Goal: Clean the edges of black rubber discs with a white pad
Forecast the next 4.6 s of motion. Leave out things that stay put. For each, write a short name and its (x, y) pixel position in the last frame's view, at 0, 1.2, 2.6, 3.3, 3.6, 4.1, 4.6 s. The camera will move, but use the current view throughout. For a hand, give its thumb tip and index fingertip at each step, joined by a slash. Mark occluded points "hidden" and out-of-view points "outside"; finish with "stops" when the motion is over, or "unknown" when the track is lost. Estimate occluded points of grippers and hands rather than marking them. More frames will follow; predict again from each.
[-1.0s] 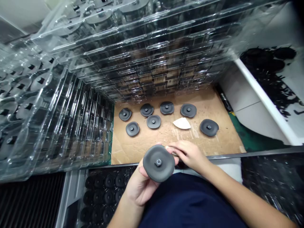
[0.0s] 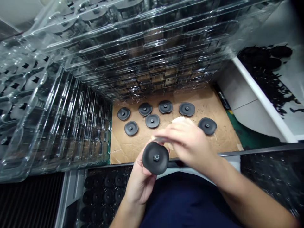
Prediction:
black rubber disc: (156, 158) (159, 165) hidden (139, 175) (148, 185) (165, 200) outside
white wedge-shaped pad: (161, 139) hidden (155, 153) (162, 146) stops
left hand: (149, 169)/(151, 142) (153, 165)/(159, 151) unknown
right hand: (165, 139)/(153, 141) (163, 155)/(149, 158) (167, 156)/(155, 159) (169, 147)/(161, 147) (170, 156)/(163, 158) (185, 197)/(179, 191) outside

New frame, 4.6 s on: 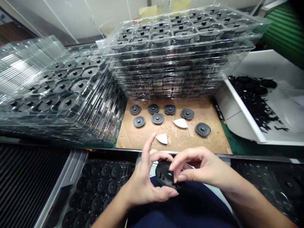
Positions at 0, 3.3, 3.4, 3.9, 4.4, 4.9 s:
black rubber disc: hidden (276, 35) (223, 89) (160, 135) (148, 134) (149, 129)
white wedge-shaped pad: (162, 139) (162, 139) (162, 139) (162, 139) (164, 140) (161, 126)
right hand: (176, 180)/(171, 171) (268, 44)/(260, 25) (223, 91)/(211, 74) (158, 135)/(153, 123) (164, 134)/(162, 131) (158, 125)/(153, 120)

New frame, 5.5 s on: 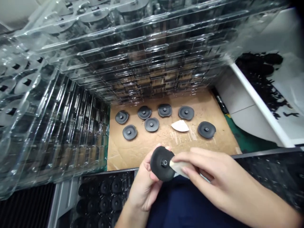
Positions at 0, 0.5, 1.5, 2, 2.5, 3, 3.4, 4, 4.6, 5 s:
black rubber disc: (163, 163) (180, 187) (170, 167) (172, 171) (167, 167) (163, 163) (164, 169) (166, 179) (166, 174) (165, 173)
white wedge-shaped pad: (181, 168) (175, 151) (170, 135) (168, 138) (164, 143) (179, 151) (181, 149) (184, 146) (186, 150) (174, 157)
left hand: (157, 172)/(160, 147) (179, 165)/(191, 176) (161, 171)/(168, 149) (168, 177)/(166, 154) unknown
right hand: (180, 166)/(168, 163) (178, 166)/(165, 169) (172, 136)/(166, 131) (176, 164)/(158, 170) (175, 147)/(160, 151) (182, 153)/(171, 142) (169, 180)/(152, 175) (185, 143)/(175, 139) (190, 149)/(181, 141) (187, 163)/(165, 165)

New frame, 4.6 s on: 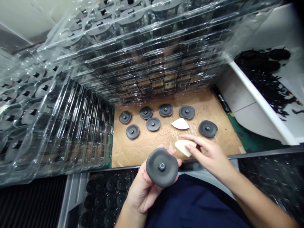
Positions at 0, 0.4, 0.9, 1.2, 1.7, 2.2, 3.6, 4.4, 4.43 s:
black rubber disc: (162, 167) (162, 167) (160, 161) (160, 162) (160, 163) (160, 164) (161, 167) (163, 170) (163, 170)
white wedge-shaped pad: (184, 147) (170, 151) (179, 154) (179, 152) (178, 156) stops
left hand: (148, 174)/(160, 148) (160, 172)/(159, 147) (160, 164)/(156, 144) (158, 167)/(156, 143) (148, 170)/(157, 147) (147, 170)/(157, 147) (150, 176)/(157, 149) (154, 182)/(159, 151) (154, 182)/(160, 151)
right hand: (188, 146)/(179, 139) (181, 157)/(161, 158) (178, 149)/(172, 146) (179, 149)/(172, 145) (176, 153)/(169, 149) (174, 155)/(168, 151) stops

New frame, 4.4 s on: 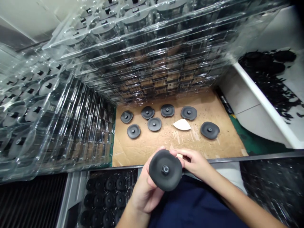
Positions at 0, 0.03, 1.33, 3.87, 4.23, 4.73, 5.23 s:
black rubber disc: (165, 170) (165, 171) (163, 157) (156, 166) (157, 164) (161, 167) (166, 171)
white wedge-shaped pad: (180, 156) (180, 156) (185, 143) (167, 140) (176, 148) hidden hidden
left hand: (156, 183)/(161, 151) (157, 183)/(162, 151) (158, 163)/(163, 144) (149, 176)/(157, 147) (145, 172)/(154, 146) unknown
right hand: (175, 158)/(168, 154) (175, 158)/(168, 154) (185, 148)/(176, 136) (175, 141)/(161, 142) (178, 147)/(170, 142) (161, 168)/(147, 160) (174, 152)/(157, 157)

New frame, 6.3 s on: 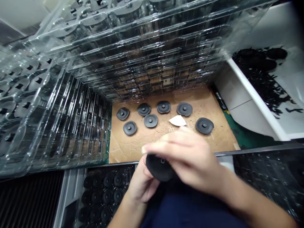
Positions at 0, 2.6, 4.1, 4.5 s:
black rubber disc: (161, 165) (165, 171) (148, 159) (150, 168)
white wedge-shaped pad: hidden (157, 149) (164, 144) (145, 158)
left hand: (158, 173)/(163, 146) (163, 168)/(173, 163) (149, 166)/(144, 143) (151, 166)/(148, 144)
right hand: (166, 153)/(149, 152) (163, 150)/(152, 154) (165, 141)/(158, 140) (161, 157)/(149, 149)

